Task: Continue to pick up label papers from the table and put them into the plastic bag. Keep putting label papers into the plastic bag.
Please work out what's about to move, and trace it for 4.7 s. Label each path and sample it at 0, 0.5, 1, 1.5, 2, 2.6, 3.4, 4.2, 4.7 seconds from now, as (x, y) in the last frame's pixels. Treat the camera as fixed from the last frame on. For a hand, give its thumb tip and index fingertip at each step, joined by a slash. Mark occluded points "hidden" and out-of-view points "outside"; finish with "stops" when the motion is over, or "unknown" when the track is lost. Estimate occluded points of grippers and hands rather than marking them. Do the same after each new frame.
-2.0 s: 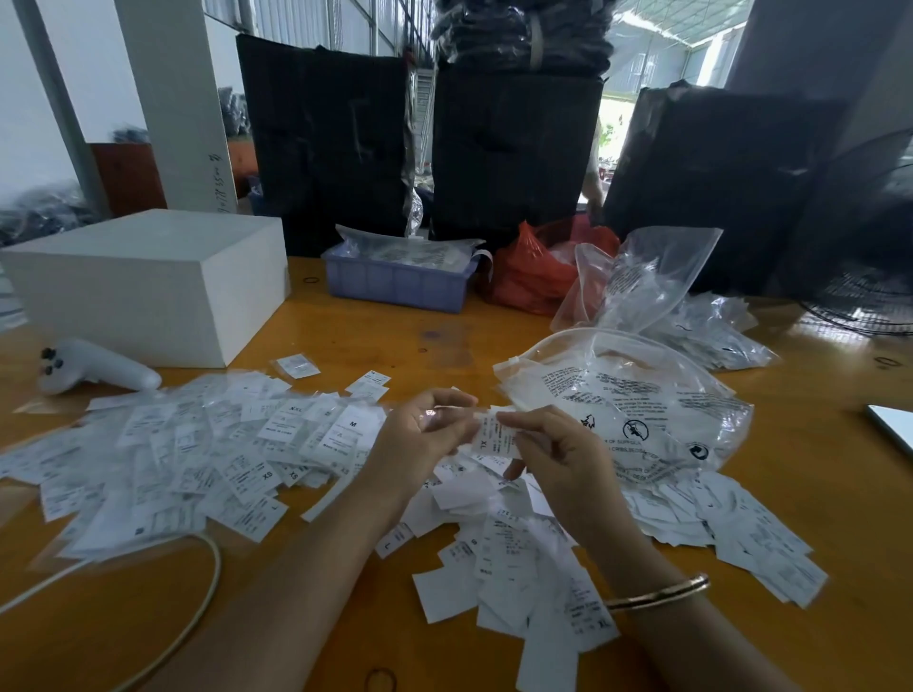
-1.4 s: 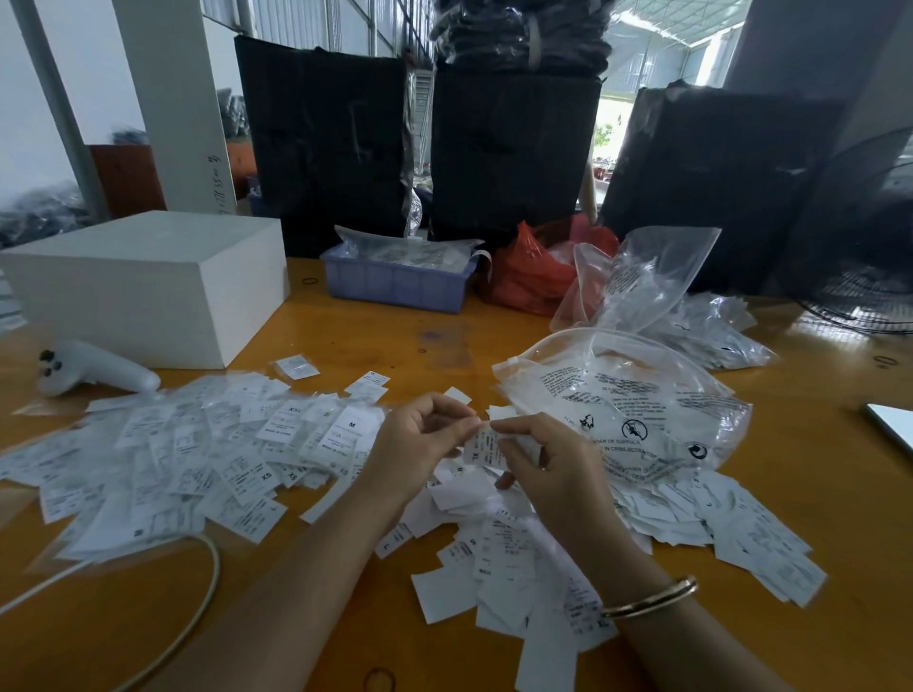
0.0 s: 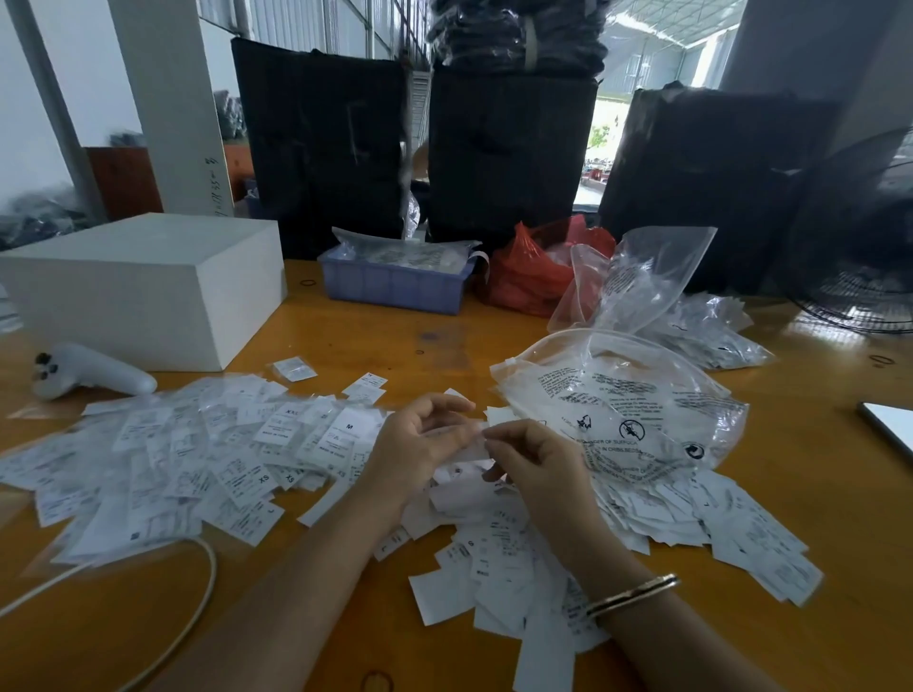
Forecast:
white printed label paper: (468, 448) (364, 424) hidden hidden hidden hidden hidden hidden hidden
small clear plastic bag: (462, 445) (364, 424) hidden hidden hidden hidden hidden hidden hidden
small clear plastic bag: hidden hidden hidden (543, 383) (472, 428) (434, 401) (462, 428) stops
left hand: (479, 421)/(475, 405) (346, 405)/(354, 390) (414, 422)/(424, 416) (480, 422)/(479, 415) (467, 397)/(470, 390) (422, 382)/(435, 402) (460, 405)/(475, 407) stops
right hand: (488, 444)/(481, 438) (618, 374)/(610, 390) (620, 388)/(613, 399) (546, 366)/(555, 377) (490, 426)/(494, 424) (482, 453)/(481, 441) (536, 407)/(519, 384) (526, 413)/(531, 379) (529, 413)/(529, 379)

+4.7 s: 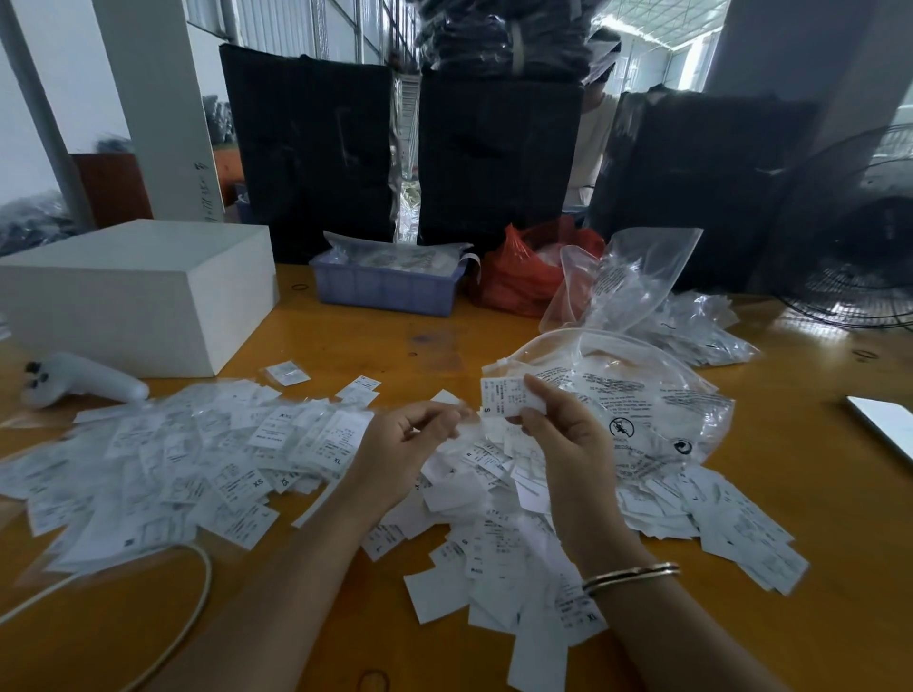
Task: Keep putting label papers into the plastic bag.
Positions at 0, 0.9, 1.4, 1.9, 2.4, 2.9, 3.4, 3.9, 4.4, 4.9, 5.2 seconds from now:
small clear plastic bag: (455, 431) (445, 426) (450, 431) (439, 412) (439, 413) (456, 429) (455, 439) (418, 419) (350, 408) hidden hidden
white printed label paper: (509, 395) (494, 412) (488, 422) (511, 396) (505, 403) (480, 426) (459, 438) (418, 419) (350, 408) hidden hidden
small clear plastic bag: hidden hidden hidden hidden hidden hidden hidden hidden hidden (539, 382) (451, 415)
left hand: (455, 410)/(469, 412) (448, 402)/(462, 405) (466, 423)/(466, 408) (459, 412)/(464, 387) (460, 414)/(463, 386) (473, 430)/(478, 408) (468, 432)/(473, 415) (436, 402)/(447, 392) (353, 407)/(358, 391) (452, 406)/(461, 401) (442, 407)/(449, 407)
right hand: (520, 412)/(520, 379) (513, 420)/(504, 389) (503, 423)/(496, 393) (520, 400)/(522, 389) (510, 410)/(515, 397) (484, 434)/(482, 400) (471, 438)/(452, 410) (515, 407)/(500, 360) (609, 402)/(608, 411) (552, 361)/(545, 365) (467, 413)/(458, 416)

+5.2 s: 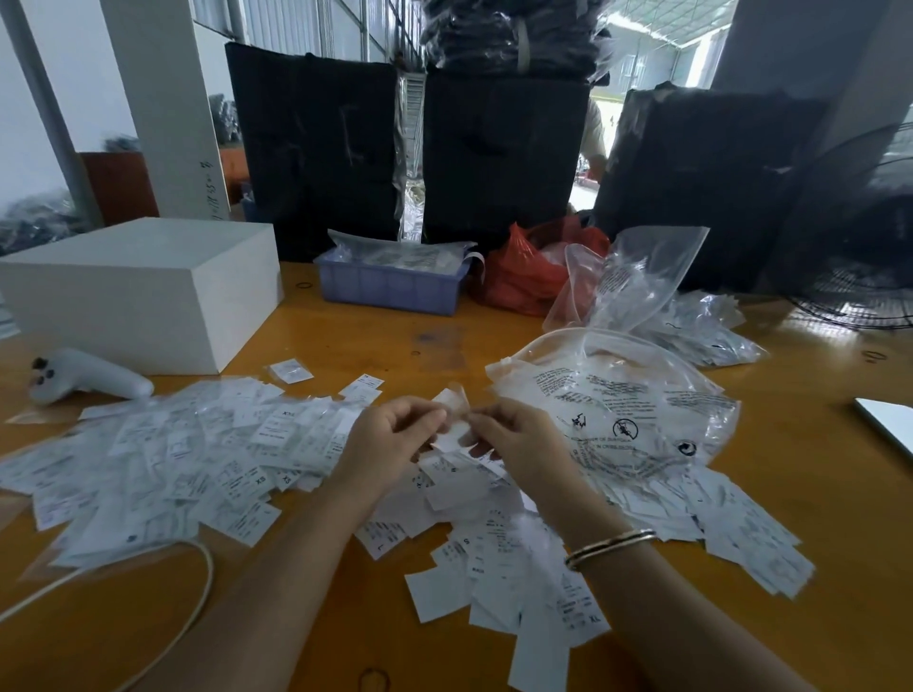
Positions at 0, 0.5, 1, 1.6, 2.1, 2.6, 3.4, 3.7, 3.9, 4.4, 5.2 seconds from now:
small clear plastic bag: (454, 414) (440, 411) (461, 417) (466, 436) (453, 424) stops
white printed label paper: hidden hidden hidden hidden (538, 388) (508, 414) (501, 424) (506, 418) (510, 409) (526, 406) (490, 412)
left hand: (445, 406)/(451, 406) (423, 392)/(437, 385) (437, 419)/(468, 407) (469, 422)/(484, 422) (455, 406)/(468, 409) (463, 413)/(474, 415) (463, 413)/(471, 416) (460, 413)/(468, 412) (464, 412)/(474, 412) stops
right hand: (470, 412)/(460, 415) (458, 429)/(456, 434) (508, 418)/(480, 404) (461, 430)/(471, 447) (522, 401)/(546, 351) (497, 417)/(509, 378) (497, 421)/(492, 408) (510, 415)/(499, 399) (512, 410)/(507, 395) (520, 406)/(531, 398) (492, 414)/(511, 418)

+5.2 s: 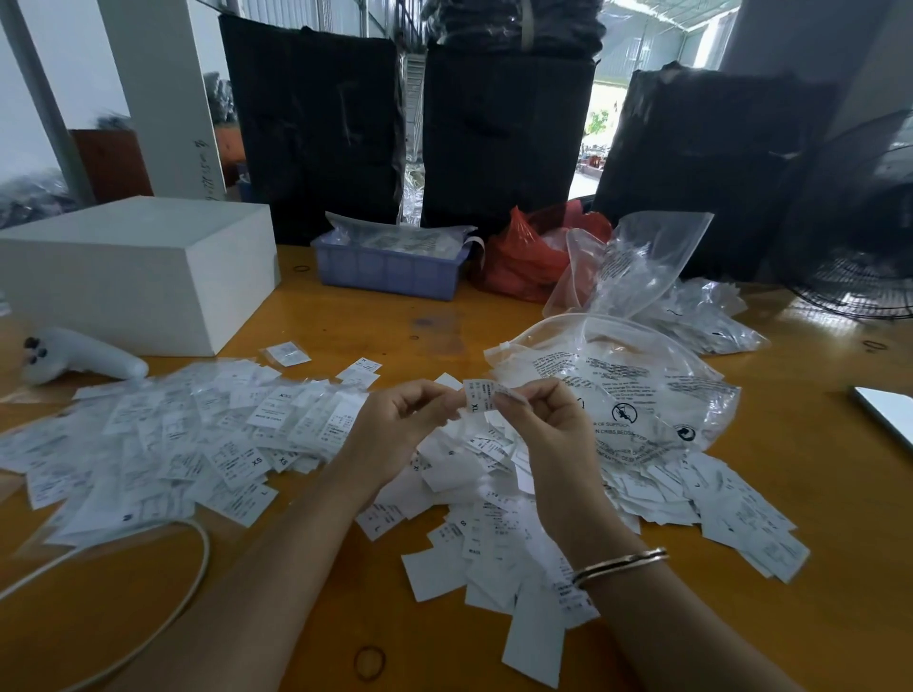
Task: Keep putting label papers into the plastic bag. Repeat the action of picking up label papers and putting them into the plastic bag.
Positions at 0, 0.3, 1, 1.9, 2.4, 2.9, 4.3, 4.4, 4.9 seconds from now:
small clear plastic bag: (454, 414) (447, 416) (453, 429) (353, 396) hidden hidden hidden hidden hidden
white printed label paper: (489, 395) (489, 414) (456, 430) (353, 396) hidden hidden hidden hidden hidden
small clear plastic bag: hidden hidden hidden hidden hidden (483, 405) (430, 400) (427, 398) (427, 392)
left hand: (463, 393)/(471, 401) (458, 393)/(465, 398) (466, 401)/(459, 388) (344, 385)/(348, 352) (421, 404)/(437, 395) (478, 395)/(477, 377) (421, 380)/(424, 376) (417, 374)/(421, 372) (429, 374)/(430, 392)
right hand: (491, 398)/(510, 401) (485, 415)/(486, 413) (471, 423)/(460, 410) (615, 366)/(605, 365) (624, 368)/(626, 396) (505, 398)/(512, 406) (477, 431)/(471, 427) (461, 448)/(466, 434) (502, 421)/(506, 418)

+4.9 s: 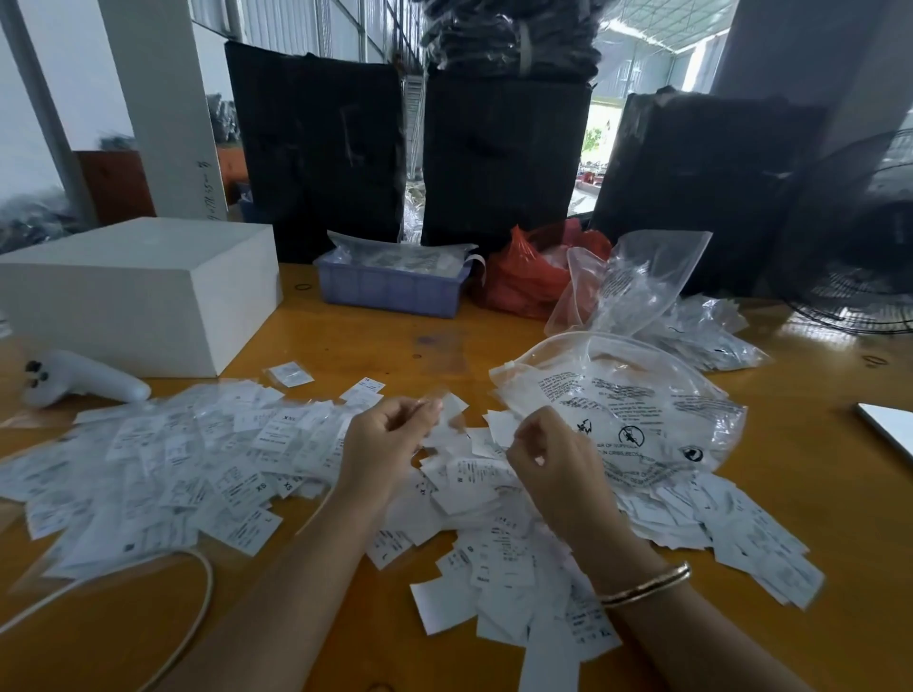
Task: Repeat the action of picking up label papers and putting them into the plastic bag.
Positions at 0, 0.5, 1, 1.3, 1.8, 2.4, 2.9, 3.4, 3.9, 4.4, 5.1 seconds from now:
small clear plastic bag: (434, 414) (434, 424) (450, 421) (445, 421) (469, 428) (468, 424) (462, 419) (462, 422) (475, 440) (476, 449) hidden
white printed label paper: hidden hidden (516, 427) (514, 432) (525, 417) (525, 424) (527, 423) (517, 428) (492, 437) (476, 449) hidden
left hand: (435, 396)/(437, 413) (429, 421)/(423, 386) (448, 419)/(446, 416) (456, 424)/(463, 414) (476, 431)/(480, 420) (483, 438)/(484, 419) (481, 436)/(486, 417) (478, 432)/(483, 413) (481, 446)/(484, 433) (486, 435)/(480, 429) (418, 426)/(429, 404)
right hand: (508, 443)/(513, 439) (495, 443)/(492, 457) (537, 433)/(531, 397) (530, 437)/(508, 428) (538, 431)/(521, 408) (518, 435)/(533, 398) (520, 430)/(534, 394) (510, 437)/(517, 407) (508, 435)/(512, 400) (499, 440)/(490, 425) (627, 400)/(629, 406)

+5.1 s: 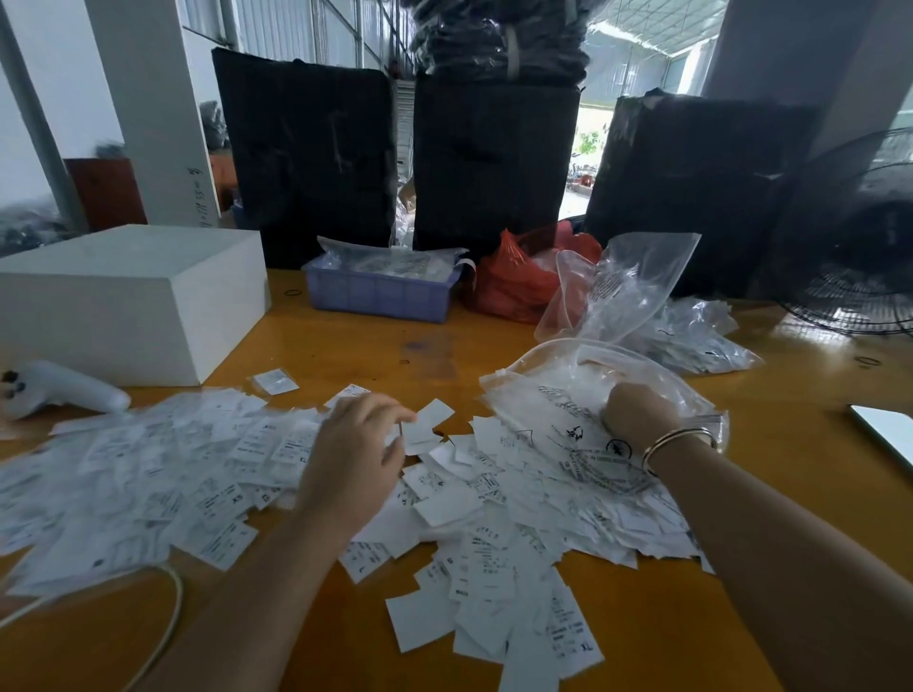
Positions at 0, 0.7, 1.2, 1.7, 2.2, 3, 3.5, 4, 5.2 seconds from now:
small clear plastic bag: hidden (463, 436) (435, 420) (434, 450) (466, 451) (457, 453) (459, 454) (457, 462) (452, 487)
white printed label paper: hidden hidden hidden (465, 477) (500, 423) (479, 453) (485, 440) (479, 461) (497, 422)
left hand: (400, 435)/(412, 412) (465, 433)/(460, 408) (416, 426)/(414, 423) (442, 432)/(435, 436) (467, 459)/(457, 451) (468, 458)/(452, 457) (463, 456)/(453, 456) (471, 466)/(465, 463) (467, 453)/(478, 447)
right hand: (616, 405)/(618, 411) (472, 449)/(475, 463) (462, 499)/(439, 463) (475, 474)/(466, 478) (503, 434)/(505, 399) (490, 443)/(468, 421) (497, 439)/(475, 409) (478, 456)/(454, 420) (513, 423)/(503, 417)

